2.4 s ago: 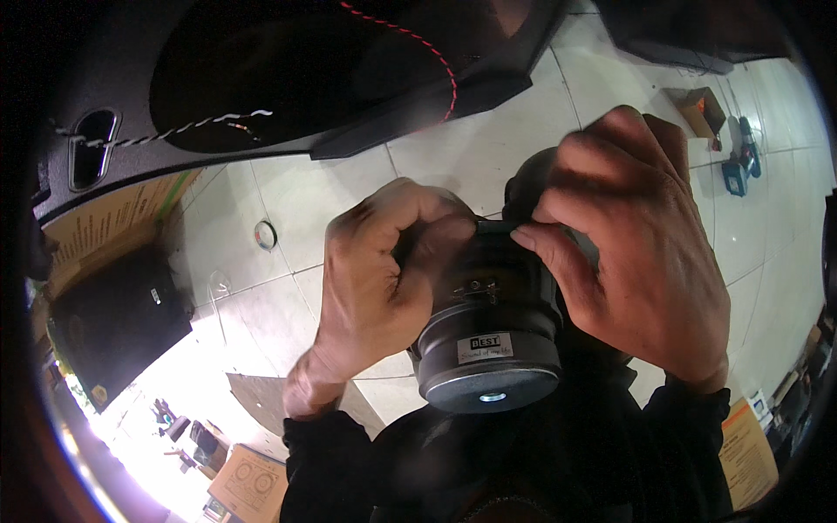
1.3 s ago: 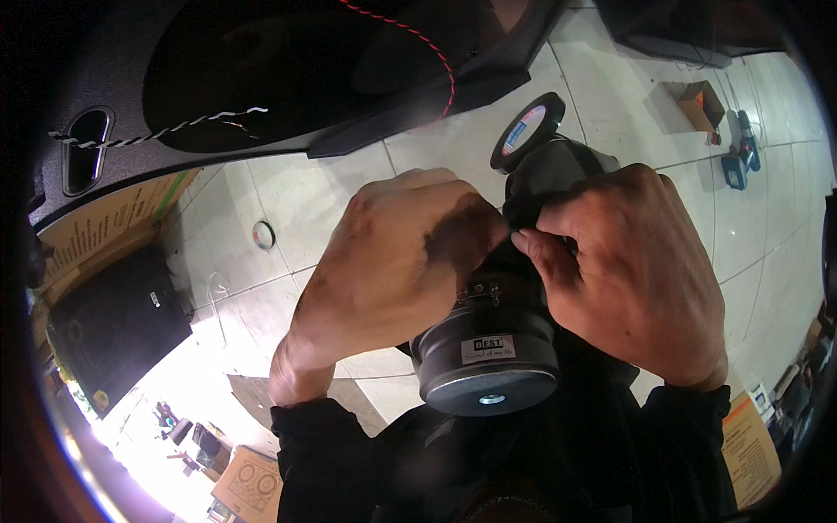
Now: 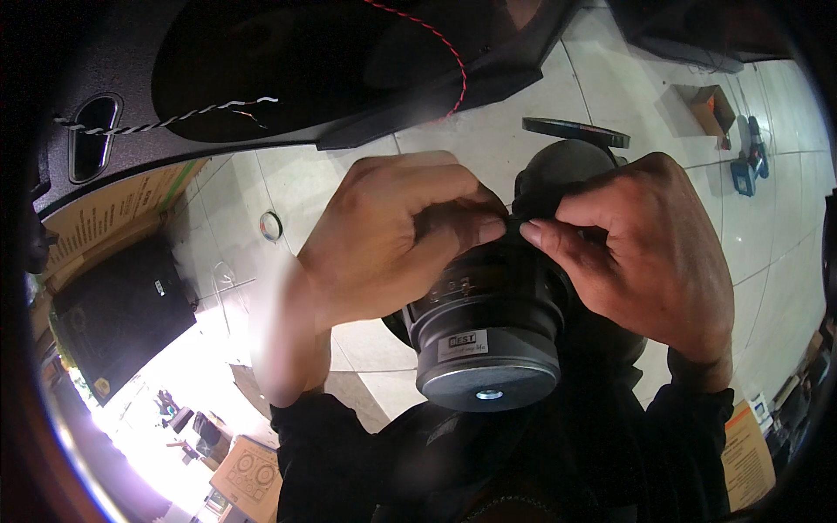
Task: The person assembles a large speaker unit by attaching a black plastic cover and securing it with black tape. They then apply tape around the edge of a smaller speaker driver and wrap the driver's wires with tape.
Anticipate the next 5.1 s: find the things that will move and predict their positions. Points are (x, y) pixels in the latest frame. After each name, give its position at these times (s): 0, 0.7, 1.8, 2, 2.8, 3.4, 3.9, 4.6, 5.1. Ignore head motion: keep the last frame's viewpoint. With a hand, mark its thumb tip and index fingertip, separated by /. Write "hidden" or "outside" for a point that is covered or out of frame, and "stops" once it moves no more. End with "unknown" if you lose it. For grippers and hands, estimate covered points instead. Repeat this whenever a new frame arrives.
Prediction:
large roll of dark foam tape: (575, 132) (577, 131) (561, 126) (565, 127) (602, 126) (603, 122) (600, 122) (568, 127) (584, 120)
left hand: (472, 225)/(474, 219) (483, 220)/(484, 217) (418, 218)/(430, 211) (434, 215)/(453, 203) (471, 215)/(481, 216) (507, 223)/(499, 220) (497, 226)/(494, 224) (444, 211)/(463, 199) (454, 207)/(459, 204)
right hand: (538, 221)/(590, 237) (540, 247)/(573, 259) (540, 207)/(565, 200) (545, 210)/(569, 204) (554, 236)/(582, 239) (555, 239)/(577, 247) (570, 262)/(584, 232) (555, 212)/(572, 206) (555, 218)/(575, 218)

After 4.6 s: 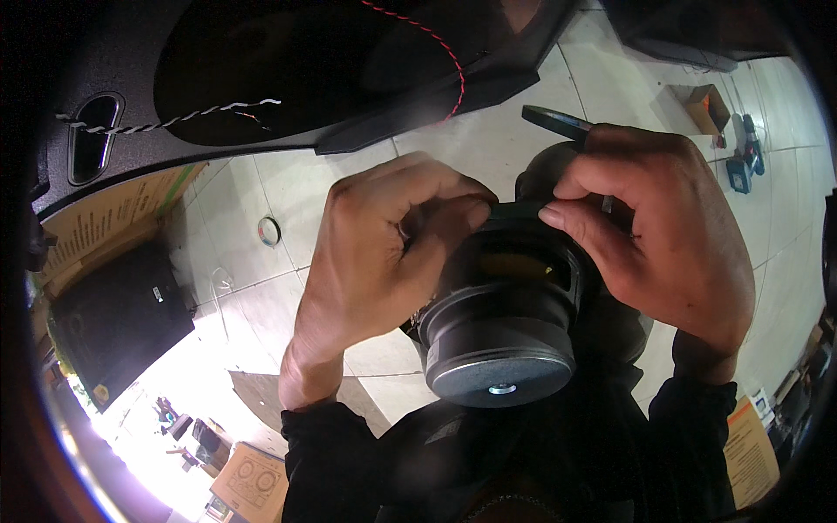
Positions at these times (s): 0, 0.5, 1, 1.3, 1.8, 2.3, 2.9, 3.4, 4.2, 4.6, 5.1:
black speaker driver with silver magnet: (498, 309) (504, 307) (508, 308) (506, 315) (505, 298) (503, 301) (509, 297) (514, 296) (498, 291) (490, 284) (490, 288)
large roll of dark foam tape: (570, 127) (586, 121) (586, 118) (586, 118) (555, 121) (563, 125) (593, 118) (600, 115) (513, 122) (466, 130) (516, 101)
left hand: (450, 211)/(468, 199) (460, 207)/(464, 204) (493, 210)/(493, 205) (499, 211)/(511, 206) (469, 194)/(472, 186) (465, 203)/(473, 192) (490, 191)/(493, 187) (507, 190)/(496, 185) (475, 179)/(476, 185) (458, 186)/(458, 187) (468, 199)/(462, 191)
right hand: (559, 210)/(575, 204) (559, 216)/(578, 216) (562, 227)/(582, 225) (566, 231)/(579, 229) (560, 194)/(568, 168) (552, 206)/(574, 200) (565, 203)/(579, 198) (557, 205)/(576, 201) (540, 182)/(551, 169) (519, 167)/(514, 154) (529, 156)/(489, 117)

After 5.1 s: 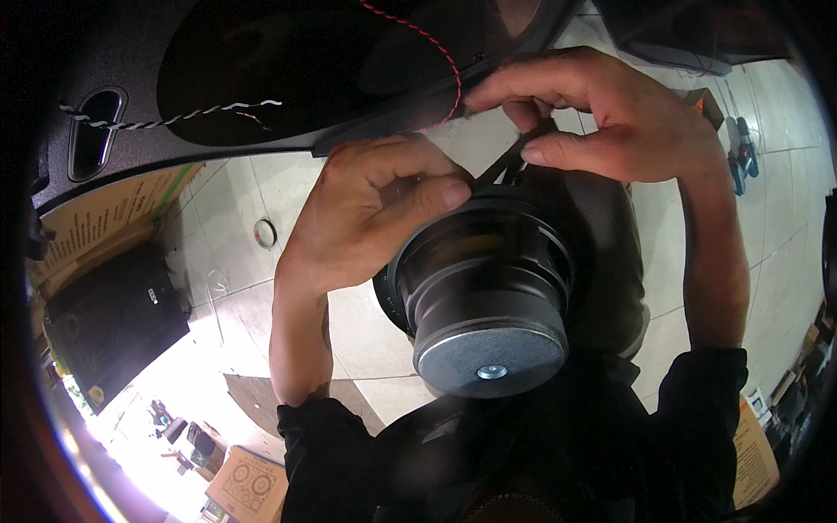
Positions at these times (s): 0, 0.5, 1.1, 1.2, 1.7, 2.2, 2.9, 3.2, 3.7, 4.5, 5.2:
black speaker driver with silver magnet: (487, 288) (491, 291) (494, 299) (493, 300) (498, 301) (492, 293) (475, 282) (478, 286) (478, 288) (480, 292) (480, 297)
large roll of dark foam tape: (513, 105) (569, 124) (619, 133) (621, 134) (596, 138) (529, 145) (545, 136) (584, 109) (649, 68) (680, 308) (649, 337)
left hand: (466, 200)/(459, 193) (432, 200)/(454, 192) (488, 206)/(485, 199) (500, 209)/(488, 200) (514, 203)/(514, 197) (460, 195)/(466, 187) (417, 178)/(431, 169) (428, 199)/(437, 191) (450, 195)/(451, 193) (468, 202)/(467, 183) (496, 202)/(492, 186)
right hand: (525, 159)/(486, 120) (545, 193)/(566, 185) (556, 214)/(574, 215) (558, 222)/(578, 226) (571, 230)/(578, 210) (548, 206)/(546, 187) (590, 173)/(514, 153) (574, 162)/(538, 154) (628, 178)/(570, 161) (580, 209)/(596, 205) (577, 236)/(595, 253)

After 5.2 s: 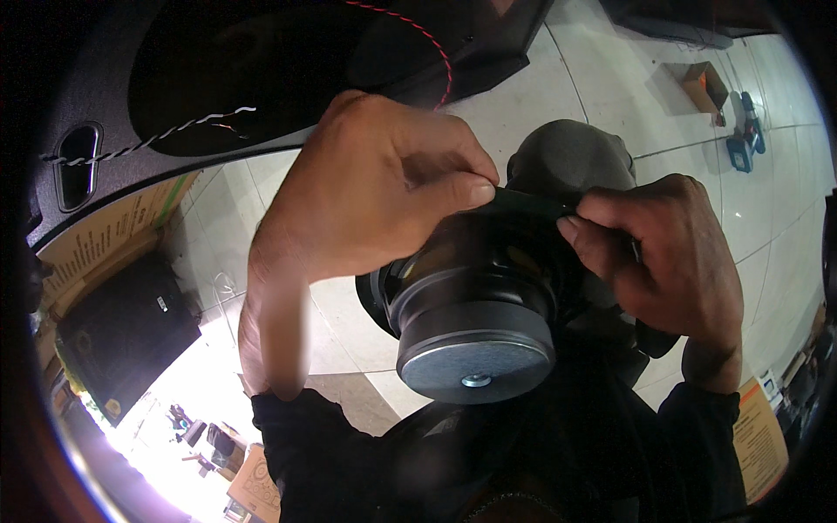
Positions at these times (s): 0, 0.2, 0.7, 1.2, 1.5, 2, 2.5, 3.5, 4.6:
large roll of dark foam tape: (657, 335) (652, 335) (638, 351) (651, 330) (645, 335) (645, 341) (635, 343) (631, 309) (615, 331)
left hand: (485, 194)/(481, 176) (487, 194)/(486, 178) (517, 200)/(503, 185) (430, 211)/(443, 194) (444, 204)/(446, 190) (452, 218)/(459, 191) (461, 214)/(456, 190) (408, 220)/(403, 210) (392, 255)/(379, 242)
right hand: (577, 226)/(597, 243) (577, 230)/(597, 247) (571, 244)/(602, 261) (579, 257)/(620, 268) (579, 234)/(616, 260) (581, 244)/(628, 264) (583, 233)/(617, 265) (592, 212)/(605, 218) (579, 226)/(611, 246)

